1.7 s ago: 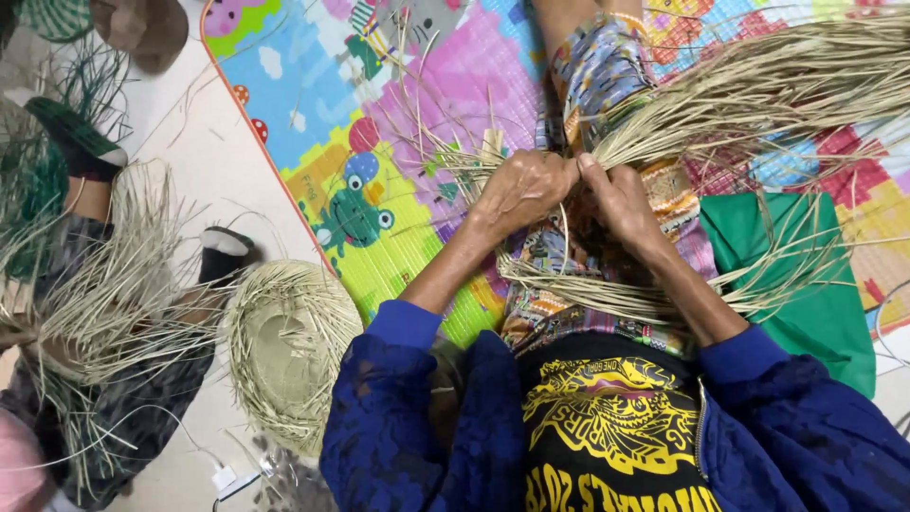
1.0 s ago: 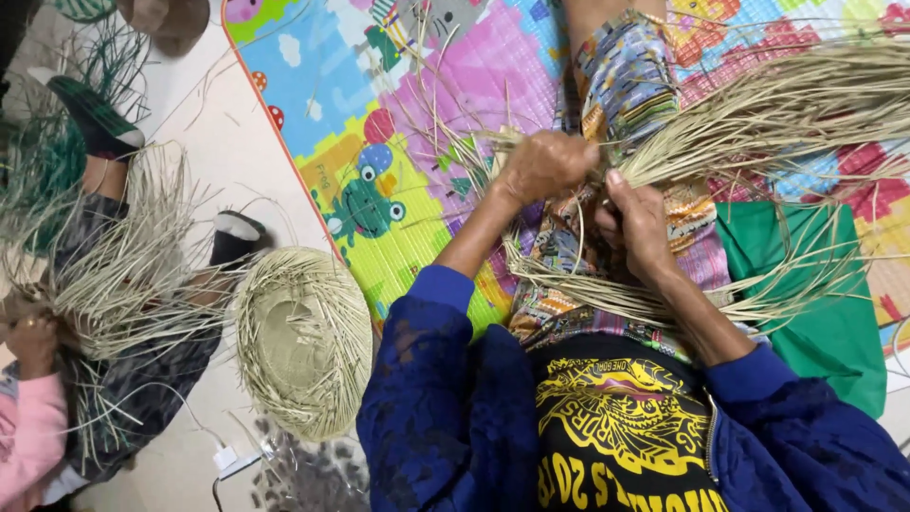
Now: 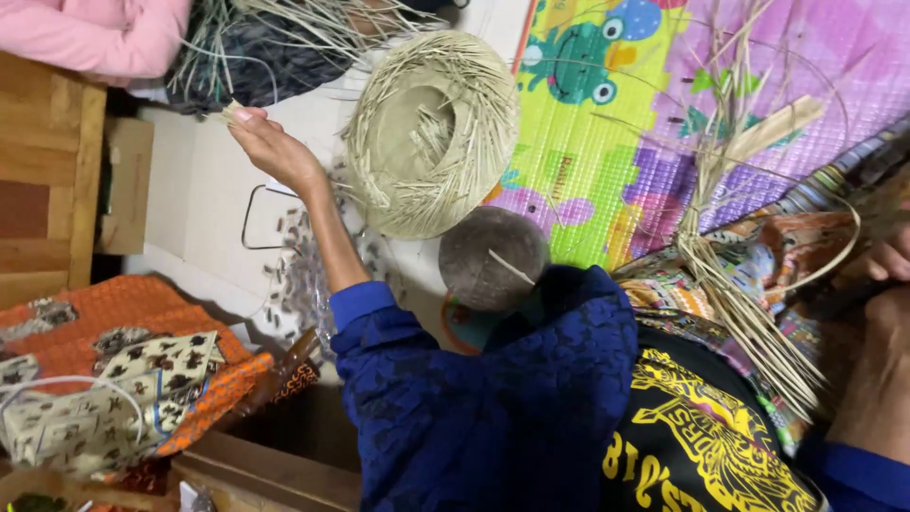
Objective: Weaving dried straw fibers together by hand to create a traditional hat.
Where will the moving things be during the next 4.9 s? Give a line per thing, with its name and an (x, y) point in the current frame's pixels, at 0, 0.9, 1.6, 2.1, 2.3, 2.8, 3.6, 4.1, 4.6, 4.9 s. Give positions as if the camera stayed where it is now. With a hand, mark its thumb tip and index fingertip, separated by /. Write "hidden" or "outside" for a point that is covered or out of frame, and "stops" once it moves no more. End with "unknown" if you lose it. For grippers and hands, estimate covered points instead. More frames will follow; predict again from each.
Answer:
black-handled knife: (846, 299) outside outside outside (894, 259) (894, 258) outside outside outside outside
left hand: (241, 112)/(257, 112) outside outside (777, 28)/(776, 44) (453, 40)/(453, 47) (642, 41)/(646, 20) outside outside (802, 206)/(861, 180) outside
right hand: outside outside outside outside outside (833, 255)/(854, 231) outside outside outside outside

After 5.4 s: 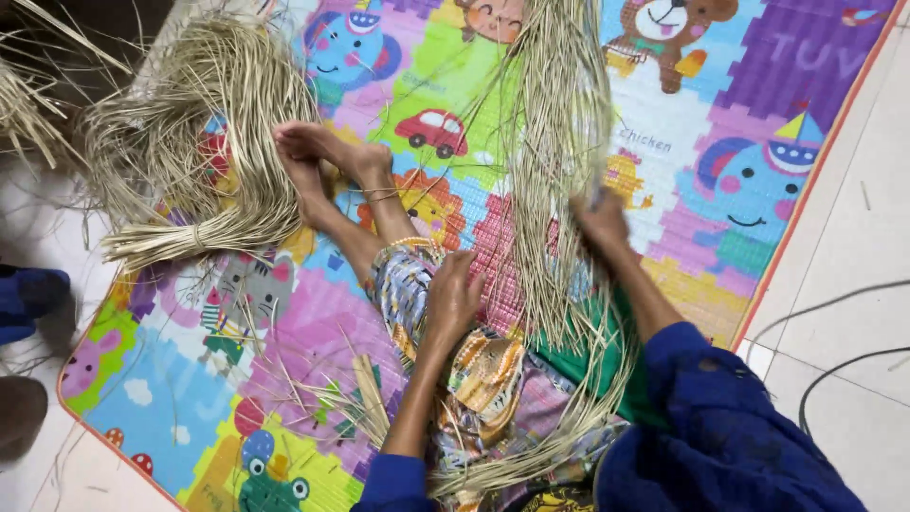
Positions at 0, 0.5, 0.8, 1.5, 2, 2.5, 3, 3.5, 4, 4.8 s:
black-handled knife: (596, 199) (610, 213) (608, 194) (274, 477) (313, 500) stops
small partly woven straw bundle: (526, 458) (526, 458) (526, 458) (526, 458) (462, 452) (478, 402) (475, 418) (477, 404) (476, 392) (491, 390)
left hand: (485, 273)/(477, 253) (398, 369)/(397, 352) (382, 429)/(370, 410) (303, 490)/(276, 485) (382, 469)/(391, 455) (353, 381)/(362, 360) (375, 358)/(374, 357) (407, 392)/(418, 371) (438, 408)/(438, 400) outside
right hand: (556, 200)/(586, 194) (592, 198)/(610, 193) (595, 209)/(595, 196) (384, 417)/(386, 411) (477, 457)/(452, 440) (623, 427)/(616, 407) (542, 464)/(514, 406) (456, 387)/(457, 386) (436, 398)/(433, 388) (440, 374)/(435, 374)

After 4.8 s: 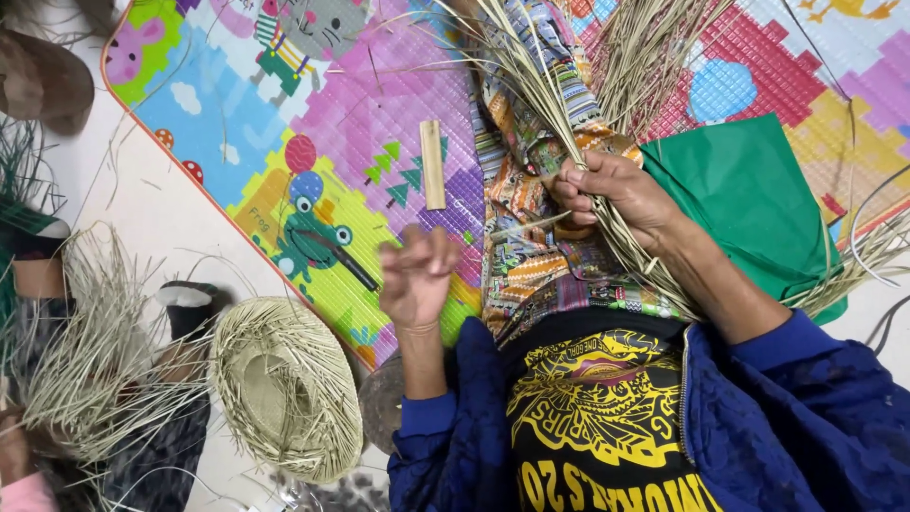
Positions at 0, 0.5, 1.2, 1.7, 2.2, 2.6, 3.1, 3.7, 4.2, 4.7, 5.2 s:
small partly woven straw bundle: (604, 213) (574, 212) (570, 250) (564, 240) (558, 216) (546, 189) (548, 224) (557, 228) (565, 228) (584, 269) (587, 220)
left hand: (387, 270)/(390, 262) (458, 250)/(462, 244) (559, 243)/(575, 227) (530, 229)/(554, 212) (516, 197)/(530, 201) (527, 215)/(537, 213) (501, 219)/(524, 222) (526, 207)/(555, 223) (540, 205)/(563, 233) (557, 258)/(577, 281) (552, 214)/(553, 185)
right hand: (571, 171)/(562, 169) (551, 187)/(521, 185) (593, 100)/(595, 102) (593, 107)/(582, 143) (515, 148)/(527, 163) (503, 194)/(505, 196) outside (538, 202)/(542, 211) (540, 179)/(549, 176) outside (558, 300)/(556, 223)

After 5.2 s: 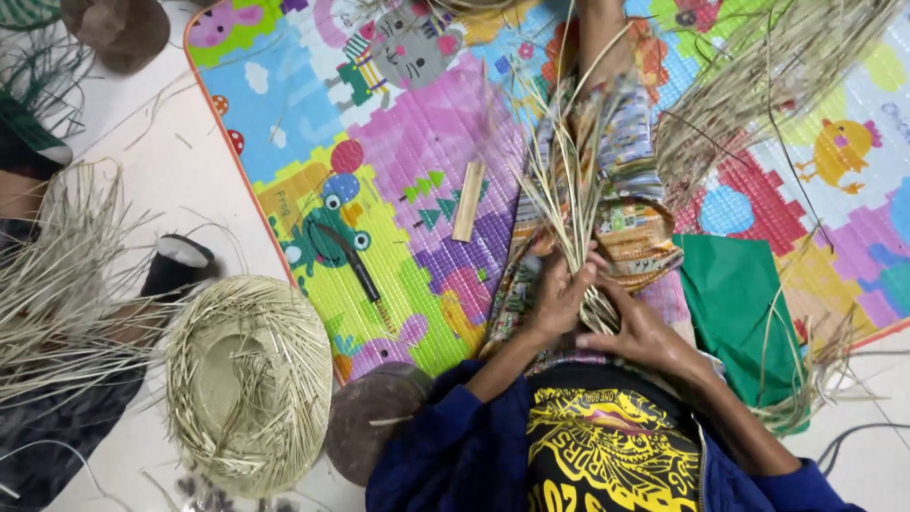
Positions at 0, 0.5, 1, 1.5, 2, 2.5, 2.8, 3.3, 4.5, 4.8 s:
small partly woven straw bundle: (590, 292) (557, 291) (569, 299) (558, 300) (555, 298) (557, 290) (552, 284) (574, 289) (588, 303) (591, 302)
left hand: (594, 267)/(598, 242) (365, 135)/(341, 113) (552, 311)/(546, 283) (545, 302)/(546, 282) (541, 293)/(547, 275) (544, 295)/(546, 272) (546, 293)/(547, 269) (534, 291)/(547, 263) (593, 300)/(596, 293) (595, 297)/(595, 297)
right hand: (582, 349)/(588, 279) (569, 330)/(570, 339) (576, 279)/(561, 302) (564, 299)/(555, 317) (569, 304)/(567, 312) (562, 297)/(557, 300) (556, 289)/(561, 296) (626, 300)/(612, 293) (604, 301)/(607, 293) (603, 288)/(613, 289)

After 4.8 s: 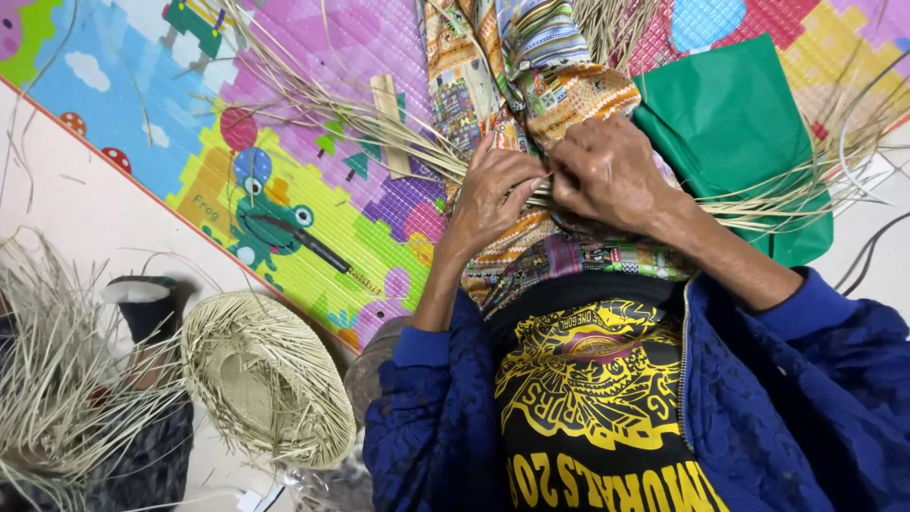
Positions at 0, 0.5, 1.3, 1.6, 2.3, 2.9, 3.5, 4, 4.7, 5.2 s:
small partly woven straw bundle: (540, 188) (549, 197) (542, 214) (520, 213) (490, 181) (506, 200) (502, 173) (500, 167) stops
left hand: (541, 183)/(544, 180) (539, 178)/(542, 182) (529, 204)/(544, 191) (505, 201)/(516, 176) (454, 192)/(453, 187) (480, 202)/(478, 192) (494, 187)/(483, 174) (494, 179)/(483, 162) (490, 178)/(488, 151) (493, 176)/(482, 157)
right hand: (551, 166)/(563, 161) (843, 80)/(856, 54) (578, 44)/(578, 45) (554, 24)/(556, 14) unknown

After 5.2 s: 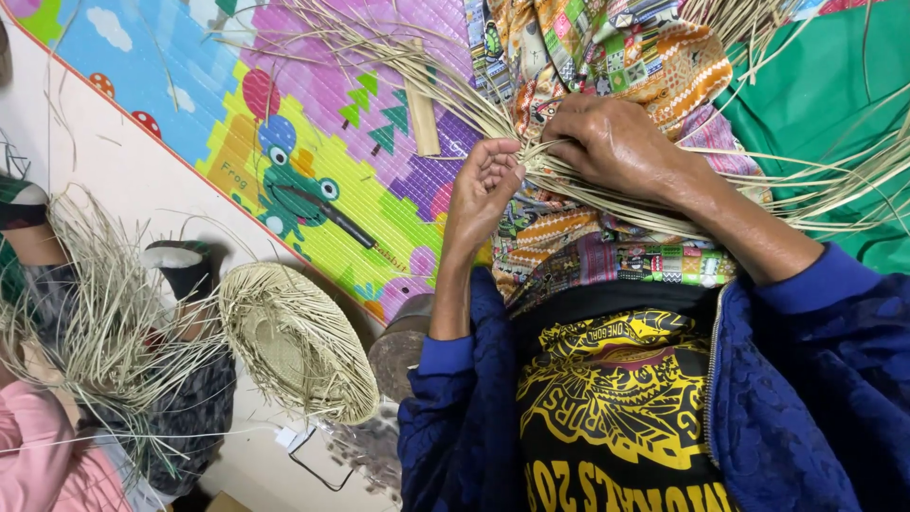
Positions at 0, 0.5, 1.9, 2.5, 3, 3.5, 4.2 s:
left hand: (527, 174)/(517, 149) (525, 175)/(518, 143) (532, 177)/(522, 143) (533, 178)/(523, 144) (516, 181)/(507, 157) (519, 176)/(514, 172) (522, 177)/(517, 173)

